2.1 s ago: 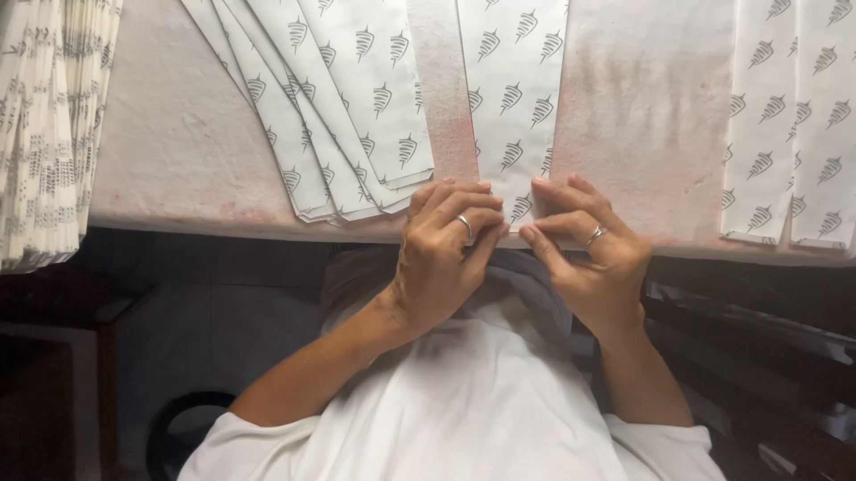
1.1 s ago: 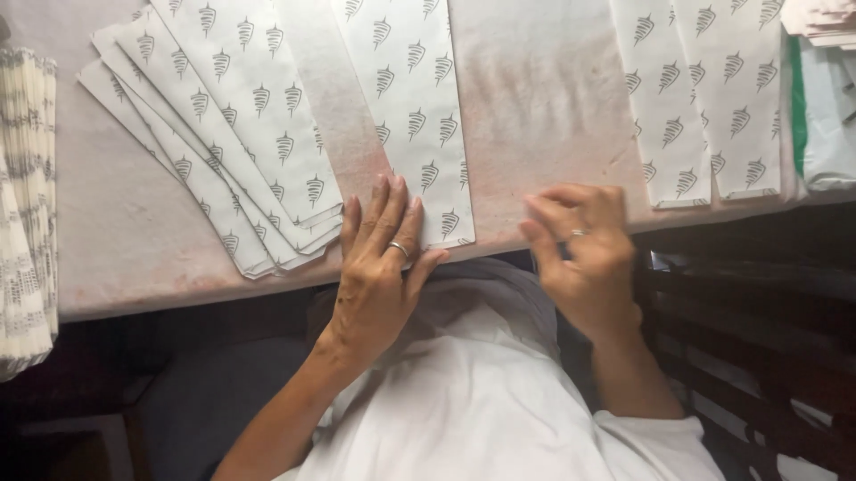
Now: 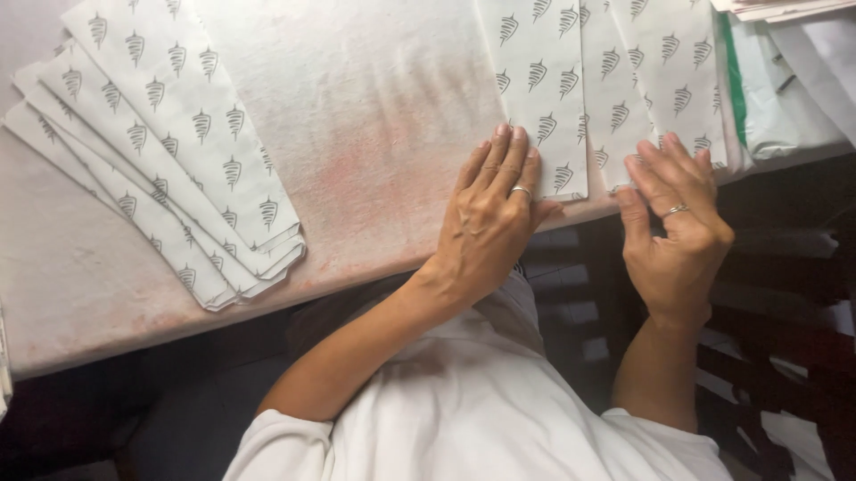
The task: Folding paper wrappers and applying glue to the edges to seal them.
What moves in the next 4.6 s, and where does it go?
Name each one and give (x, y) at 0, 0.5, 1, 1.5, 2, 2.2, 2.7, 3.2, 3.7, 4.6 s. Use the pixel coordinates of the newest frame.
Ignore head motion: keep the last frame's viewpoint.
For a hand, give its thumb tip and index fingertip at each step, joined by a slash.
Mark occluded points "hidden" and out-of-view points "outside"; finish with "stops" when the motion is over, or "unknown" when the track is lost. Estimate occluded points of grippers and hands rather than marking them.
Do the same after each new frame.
white printed paper wrapper: (187, 114) (187, 114) (240, 129) (370, 117) (377, 119) (376, 121) (378, 116) (391, 103) (448, 87) (443, 92)
white printed paper wrapper: hidden hidden hidden (231, 148) (231, 148) (231, 148) (231, 148) (231, 148) (231, 148) (248, 128)
left hand: (563, 199)/(532, 151) (564, 210)/(543, 158) (335, 189)/(274, 152) (410, 222)/(403, 188) (422, 250)/(418, 232) (417, 244)/(417, 233) (424, 236)/(413, 226) (407, 240)/(415, 198) (477, 214)/(482, 174) (360, 209)/(297, 171)
right hand: (623, 180)/(627, 162) (623, 183)/(622, 170) (567, 181)/(570, 171) (444, 252)/(437, 219) (438, 248)/(435, 236) (438, 240)/(434, 236) (432, 231)/(443, 231) (491, 214)/(484, 203) (554, 199)/(552, 174) (494, 208)/(490, 191)

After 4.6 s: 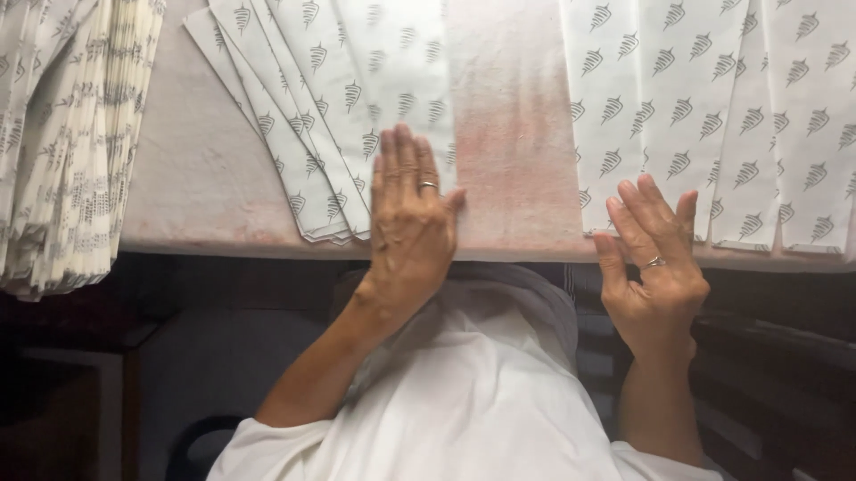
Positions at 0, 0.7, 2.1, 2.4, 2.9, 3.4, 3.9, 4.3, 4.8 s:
white printed paper wrapper: (405, 87) (469, 100) (469, 99) (455, 98) (530, 106) (534, 111) (549, 111) stops
left hand: (465, 191)/(423, 139) (493, 188)/(445, 134) (494, 261)/(475, 188) (493, 262)/(474, 184) (530, 252)/(532, 206) (541, 239)/(524, 244) (550, 244)/(547, 239) (540, 239)/(533, 236) (545, 234)/(538, 227)
right hand: (603, 226)/(610, 208) (585, 224)/(594, 206) (517, 200)/(530, 145) (516, 173)/(532, 109) (561, 177)/(574, 162) (613, 186)/(621, 190) (574, 236)/(567, 239) (568, 235)/(562, 238) (558, 231)/(567, 231)

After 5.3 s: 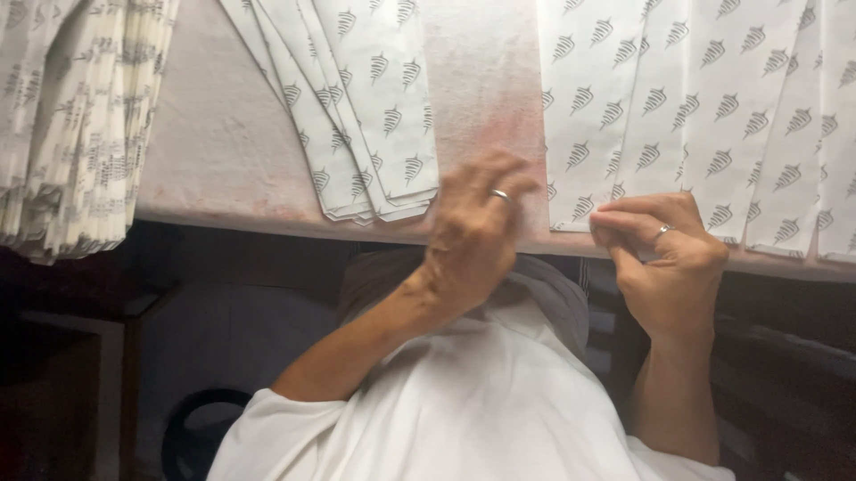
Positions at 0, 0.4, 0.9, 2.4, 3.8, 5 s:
white printed paper wrapper: (384, 73) (368, 72) (371, 68) (369, 70) (532, 88) (516, 98)
left hand: (514, 200)/(534, 185) (411, 150)/(386, 116) (403, 128)/(399, 144) outside/(107, 25) (519, 215)/(524, 190) (501, 225)/(507, 226)
right hand: (613, 225)/(595, 220) (609, 224)/(594, 220) (607, 220)/(593, 218) (399, 172)/(378, 133) (551, 218)/(549, 202) (558, 229)/(549, 222)

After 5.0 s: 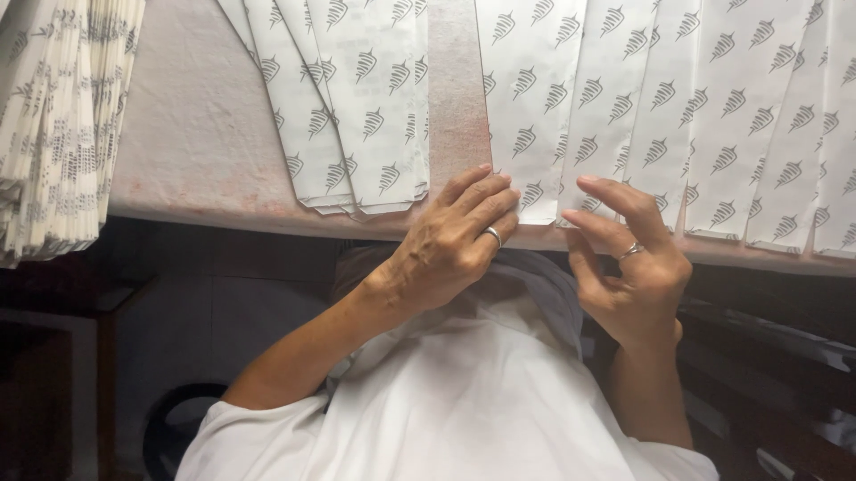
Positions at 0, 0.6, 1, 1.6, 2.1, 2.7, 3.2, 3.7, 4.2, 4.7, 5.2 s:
fanned stack of printed wrappers: (348, 83) (348, 83) (348, 83) (348, 83) (334, 69) (315, 69) (316, 67) (262, 58) hidden hidden hidden
white printed paper wrapper: hidden hidden hidden hidden hidden hidden hidden hidden hidden (351, 59) (461, 74)
left hand: (508, 220)/(515, 221) (509, 220)/(507, 220) (516, 215)/(505, 212) (484, 212)/(506, 205) (423, 122)/(295, 24) (369, 91)/(236, 56) (343, 82)/(272, 66) (239, 73)/(215, 66) (231, 37)/(174, 11) (341, 40)/outside (462, 113)/(403, 54)
right hand: (566, 224)/(560, 218) (538, 220)/(536, 221) (530, 213)/(541, 219) (541, 213)/(541, 213) (546, 210)/(546, 209) (560, 213)/(568, 201) (572, 211)/(582, 205) (591, 210)/(601, 208) (589, 208)/(600, 206) (579, 209)/(586, 210) (578, 208)/(584, 207)

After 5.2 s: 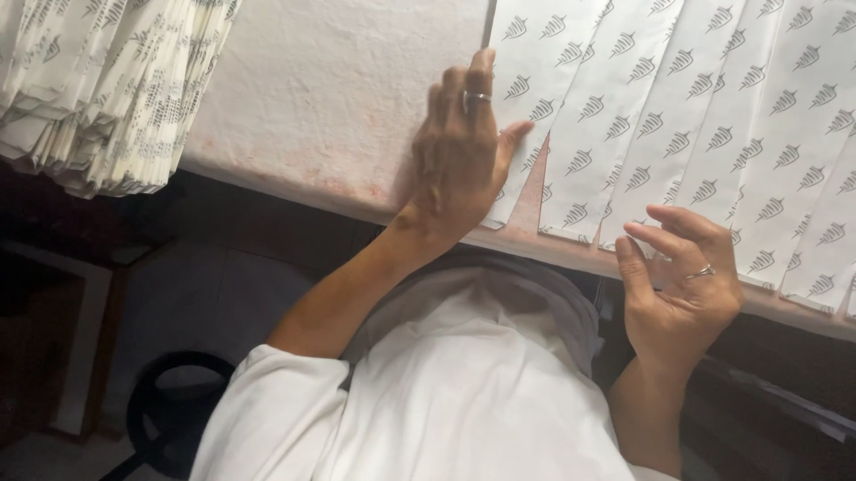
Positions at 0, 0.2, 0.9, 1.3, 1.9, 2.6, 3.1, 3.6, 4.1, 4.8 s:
left hand: (525, 124)/(488, 58) (497, 187)/(484, 162) (472, 223)/(471, 199) (474, 219)/(477, 216) (488, 223)/(486, 226) (492, 217)/(485, 221) (473, 208)/(481, 197) outside outside (426, 140)/(423, 132)
right hand: (626, 230)/(634, 229) (596, 225)/(604, 225) (487, 221)/(494, 219) (504, 222)/(500, 229) (529, 227)/(526, 227) (512, 217)/(512, 224) (512, 217)/(510, 216) (518, 219)/(508, 229) (520, 216)/(511, 226) (522, 221)/(513, 216)

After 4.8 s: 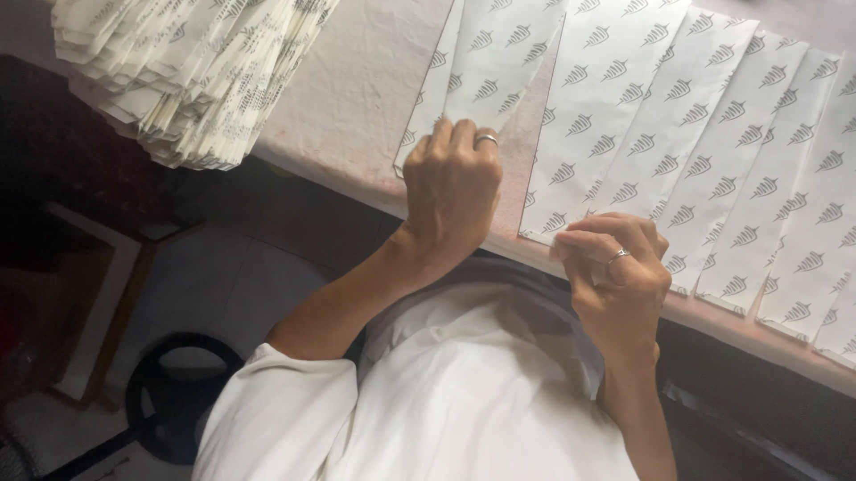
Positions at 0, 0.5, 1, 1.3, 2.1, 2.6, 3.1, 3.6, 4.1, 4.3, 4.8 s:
white printed paper wrapper: (502, 60) (513, 90) (509, 97) (509, 98) (523, 103) (521, 98) (518, 100) (520, 101) stops
white printed paper wrapper: (436, 73) (442, 75) (442, 75) (442, 75) (442, 75) (449, 73) (451, 73) (450, 75) (454, 72) (451, 72) (458, 78)
left hand: (481, 153)/(481, 146) (509, 223)/(504, 186) (460, 219)/(468, 221) (462, 216)/(471, 222) (478, 211)/(466, 211) (436, 176)/(423, 127) (453, 195)/(439, 137) (467, 225)/(439, 143) (470, 225)/(440, 144) (458, 205)/(440, 147) (446, 144)/(412, 110)
right hand: (564, 241)/(558, 235) (563, 240)/(554, 232) (493, 231)/(489, 225) (495, 225)/(485, 224) (493, 214)/(494, 220) (501, 217)/(491, 222) stops

